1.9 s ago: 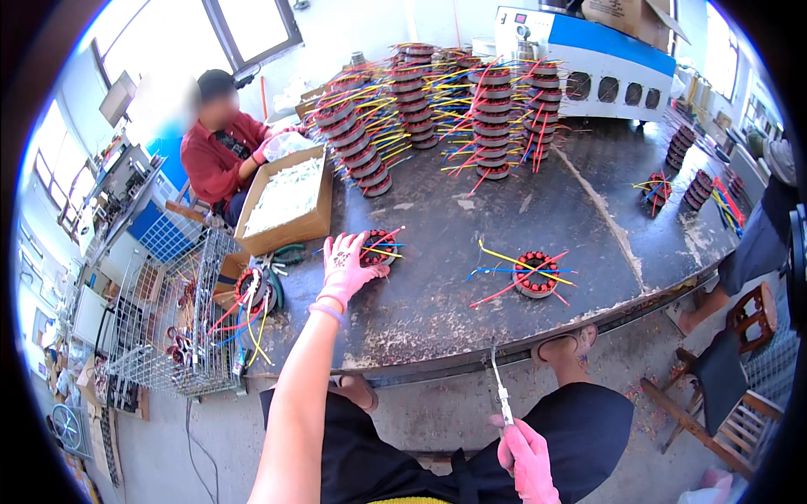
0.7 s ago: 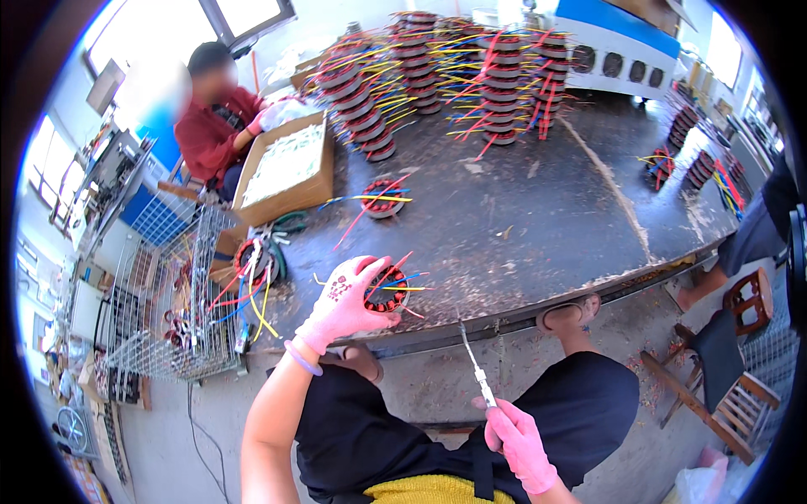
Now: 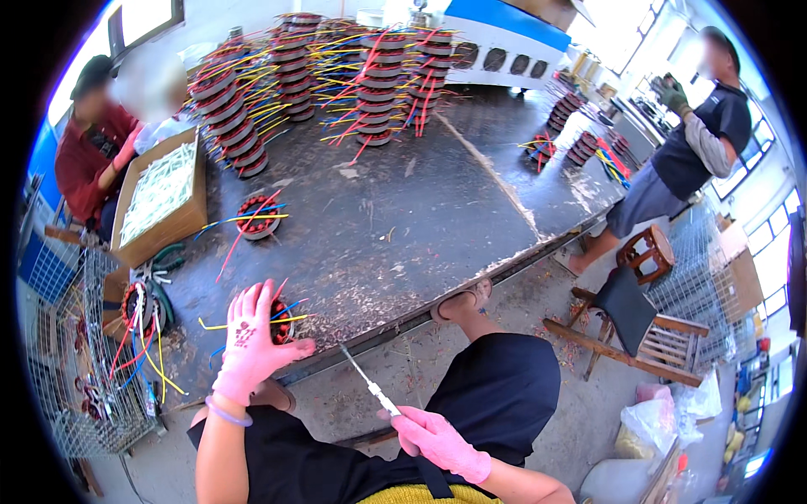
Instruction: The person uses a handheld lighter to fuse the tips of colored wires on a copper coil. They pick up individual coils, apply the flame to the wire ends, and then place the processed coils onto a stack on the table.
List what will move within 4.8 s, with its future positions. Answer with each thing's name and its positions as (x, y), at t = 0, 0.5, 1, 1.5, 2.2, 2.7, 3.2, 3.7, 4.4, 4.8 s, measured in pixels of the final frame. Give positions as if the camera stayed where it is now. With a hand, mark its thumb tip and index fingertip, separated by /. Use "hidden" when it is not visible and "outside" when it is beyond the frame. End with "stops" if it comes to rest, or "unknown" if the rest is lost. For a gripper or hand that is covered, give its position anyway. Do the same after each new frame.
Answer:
handheld torch lighter: (376, 391) (369, 402) (367, 401) stops
left hand: (306, 348)/(266, 283) (283, 355)/(266, 289) stops
right hand: (396, 420)/(378, 414) (388, 428)/(374, 426) (388, 427)/(373, 426) (383, 429)/(370, 427) (382, 430)/(368, 430) (382, 429)/(368, 430) (383, 429)/(370, 430) (384, 429)/(368, 431) (381, 430)/(369, 435) (381, 428)/(366, 427)

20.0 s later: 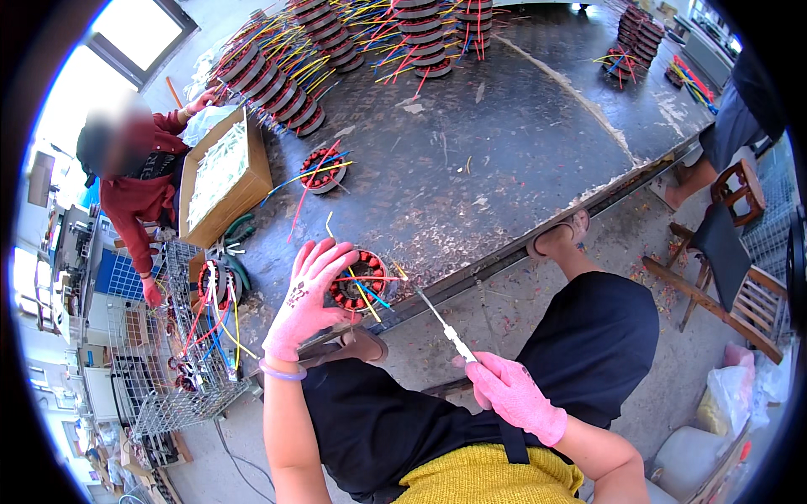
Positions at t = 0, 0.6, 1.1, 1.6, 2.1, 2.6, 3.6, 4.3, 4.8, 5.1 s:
handheld torch lighter: (451, 334) (452, 333) (449, 334) (472, 326) (531, 296) (539, 286) (584, 261) (616, 188) stops
copper coil with colored wires: (357, 280) (357, 280) (356, 281) (358, 289) (297, 163) (312, 162) (319, 154) stops
right hand: (469, 368)/(457, 369) (470, 367)/(456, 368) (468, 367)/(454, 368) (491, 362)/(473, 359) (545, 332)/(529, 335) (556, 320)/(550, 345) (591, 300)/(569, 292) (625, 217)/(613, 234) (627, 219)/(604, 217) (626, 219)/(604, 220)

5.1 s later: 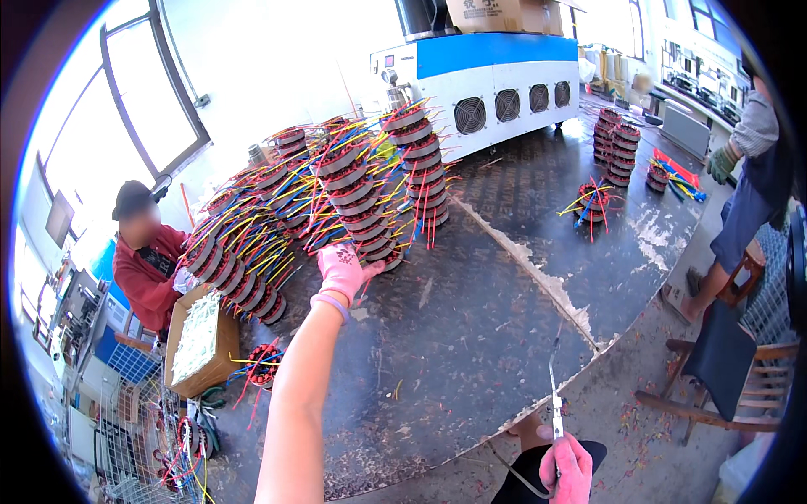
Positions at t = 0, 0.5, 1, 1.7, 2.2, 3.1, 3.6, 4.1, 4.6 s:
tall stack of wired coils: (357, 209) (357, 209) (356, 207) (357, 207) (354, 207) (355, 218) (354, 219) (354, 222) (354, 228)
left hand: (384, 269)/(347, 247) (387, 255)/(351, 233) (381, 249)/(370, 228) (381, 253)/(366, 227) (379, 255)/(366, 229) (379, 266)/(363, 239) (380, 267)/(366, 240) (385, 272)/(362, 245) (384, 275)/(360, 250)
right hand: (562, 438)/(539, 438) (562, 436)/(539, 446) (560, 432)/(549, 462) (563, 431)/(542, 452) (561, 432)/(538, 445) (562, 431)/(544, 451) (564, 432)/(544, 427) stops

